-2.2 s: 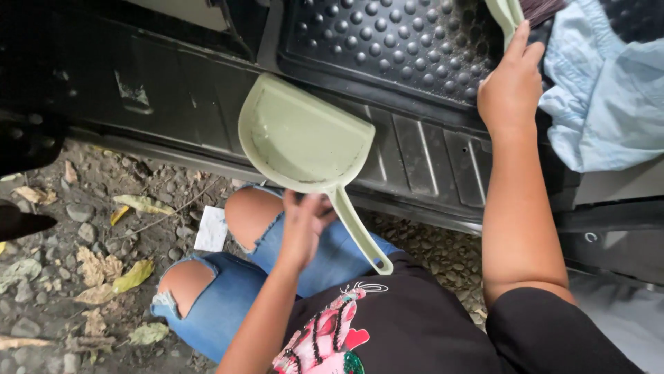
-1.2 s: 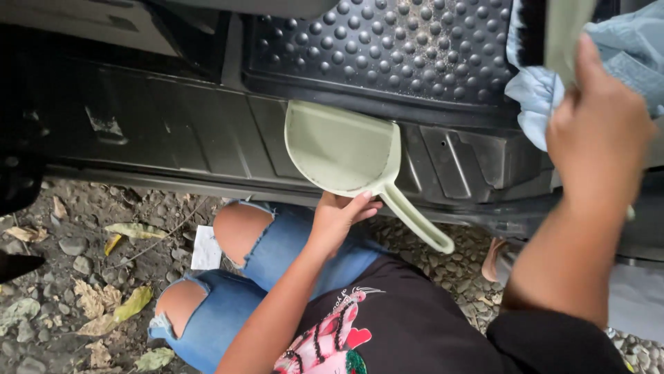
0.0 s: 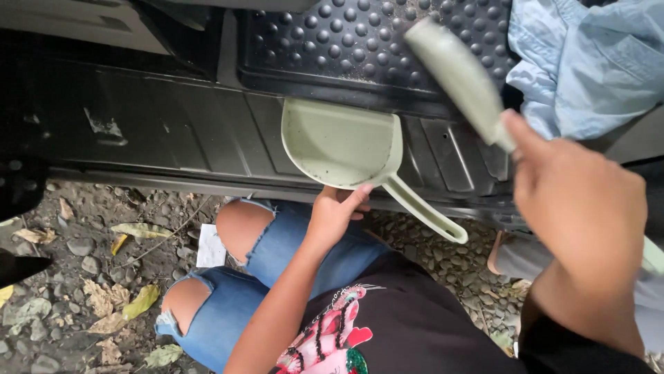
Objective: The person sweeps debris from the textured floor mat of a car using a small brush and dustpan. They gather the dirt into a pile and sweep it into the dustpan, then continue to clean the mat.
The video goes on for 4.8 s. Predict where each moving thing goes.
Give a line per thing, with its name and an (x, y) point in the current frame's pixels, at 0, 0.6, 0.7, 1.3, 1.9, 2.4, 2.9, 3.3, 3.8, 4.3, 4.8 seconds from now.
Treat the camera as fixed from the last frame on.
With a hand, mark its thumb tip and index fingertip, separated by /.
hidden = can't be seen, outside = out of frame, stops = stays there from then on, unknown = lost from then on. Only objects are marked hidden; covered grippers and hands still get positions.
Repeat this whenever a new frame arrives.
pale green dustpan: (344, 148) (340, 149) (341, 150) (334, 152) (320, 149) (323, 148) stops
pale green hand brush with dark bristles: (469, 96) (401, 127) (422, 101) (385, 126) (377, 122) (415, 104) (407, 105) (365, 123) (346, 82) (414, 111) (375, 99)
left hand: (368, 187)/(359, 179) (367, 185)/(368, 195) (361, 190)/(360, 196) (342, 191)/(350, 200) (321, 191)/(326, 199) (264, 168)/(252, 162) (264, 166)/(265, 167) (266, 168)/(266, 168) stops
right hand: (525, 161)/(502, 124) (477, 171)/(448, 138) (487, 159)/(460, 125) (474, 162)/(436, 134) (469, 162)/(432, 131) (464, 163)/(449, 129) (473, 166)/(452, 129) (448, 153)/(416, 128) (438, 99)/(398, 88) (519, 128)/(474, 104) (465, 110)/(423, 94)

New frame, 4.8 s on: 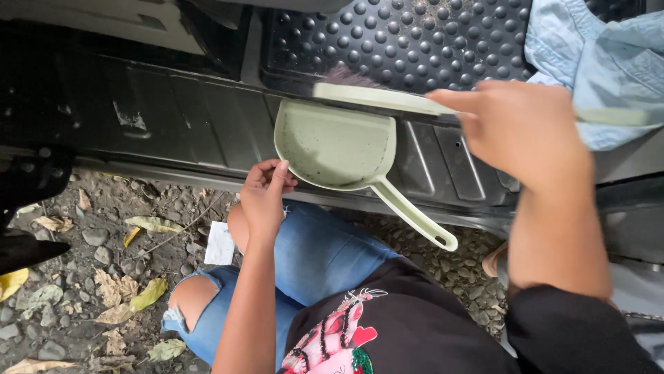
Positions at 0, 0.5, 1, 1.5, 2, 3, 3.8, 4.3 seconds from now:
pale green hand brush with dark bristles: (389, 99) (377, 81) (394, 123) (372, 103) (359, 101) (376, 109) (343, 119) (485, 25)
right hand: (477, 112)/(436, 95) (490, 83)/(433, 86) (500, 147)/(450, 121) (479, 125)/(423, 108) (464, 119)/(411, 110) (465, 128)/(430, 109) (443, 129)/(396, 113) (525, 92)/(513, 53)

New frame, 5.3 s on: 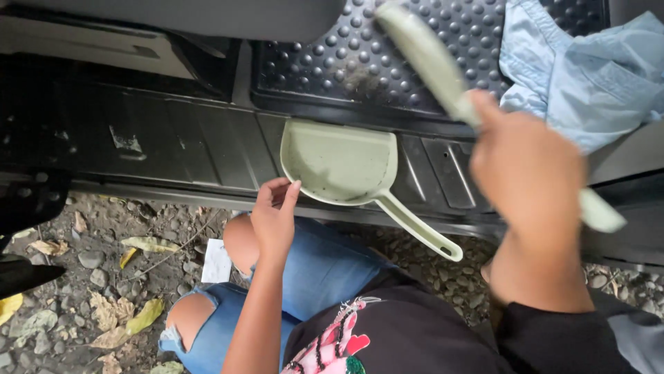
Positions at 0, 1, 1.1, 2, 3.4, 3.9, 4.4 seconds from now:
pale green hand brush with dark bristles: (438, 71) (436, 90) (419, 95) (373, 97) (386, 123) (424, 123) (370, 154)
left hand: (293, 183)/(287, 180) (319, 201)/(286, 176) stops
right hand: (494, 129)/(473, 118) (500, 139)/(478, 126) (488, 142)/(467, 124) (464, 118)/(421, 101) (469, 144)/(432, 121) (506, 144)/(474, 125) (463, 152)/(420, 139)

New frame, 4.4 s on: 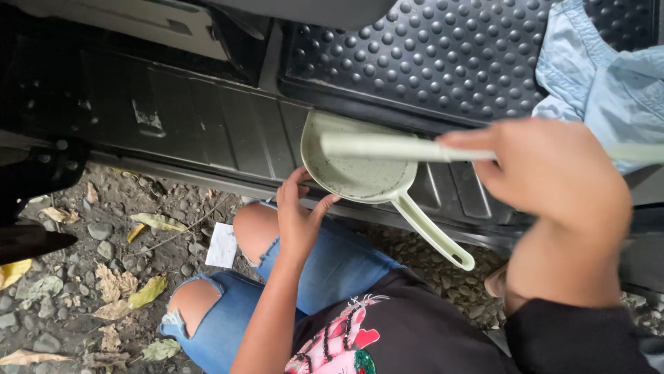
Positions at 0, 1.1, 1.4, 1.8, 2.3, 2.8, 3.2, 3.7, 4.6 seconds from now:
pale green hand brush with dark bristles: (394, 148) (380, 101) (367, 72) (455, 83) (385, 136) (381, 111) (448, 86) (634, 49) (460, 3)
right hand: (492, 154)/(447, 137) (468, 115)/(428, 97) (470, 97)/(426, 71) (550, 115)/(515, 92) (488, 143)/(442, 129) (469, 130)/(432, 110) (540, 129)/(509, 98) (535, 18)/(535, 5) (522, 57)/(497, 35)

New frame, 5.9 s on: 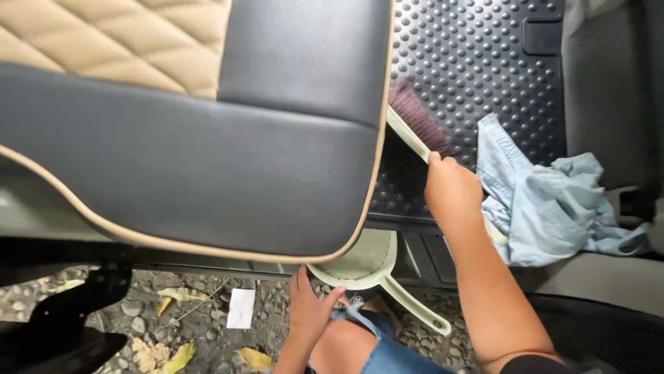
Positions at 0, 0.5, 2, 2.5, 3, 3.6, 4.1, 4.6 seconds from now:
pale green dustpan: (361, 262) (380, 246) stops
pale green hand brush with dark bristles: (415, 127) (411, 158) (423, 73) (466, 70) (450, 84) (555, 105) (489, 126) (585, 62)
left hand: (342, 285)/(302, 265) (432, 257)/(435, 200) (410, 128)/(391, 125) stops
right hand: (442, 178)/(436, 167) (446, 227)/(446, 191) (469, 115)/(458, 104) (507, 128)/(497, 131) (455, 164)/(468, 129) (539, 170)/(557, 150) (480, 189)/(478, 183) (568, 121)/(583, 100)

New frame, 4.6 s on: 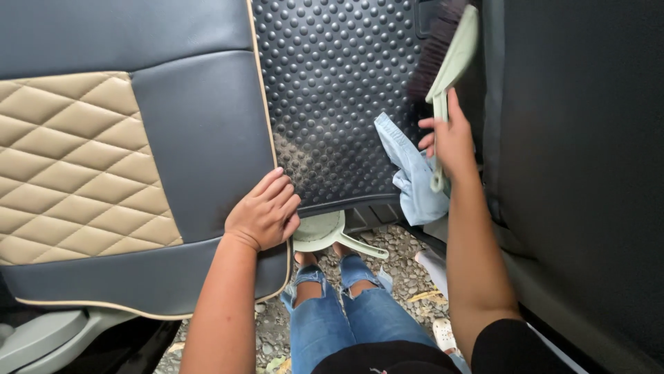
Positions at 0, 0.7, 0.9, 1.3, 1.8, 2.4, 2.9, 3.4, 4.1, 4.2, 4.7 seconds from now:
pale green hand brush with dark bristles: (450, 60) (440, 30) (438, 68) (434, 66) (431, 66) (397, 75) (442, 9) (421, 33) (399, 37) (443, 39) (401, 38)
right hand: (438, 119)/(452, 92) (441, 86)/(444, 58) (429, 114)/(435, 98) (428, 119)/(431, 98) (428, 110)/(430, 96) (412, 149)/(413, 113) (421, 90)/(442, 60) (421, 109)/(432, 79) (406, 113)/(414, 83) (421, 114)/(438, 85) (404, 118)/(411, 84)

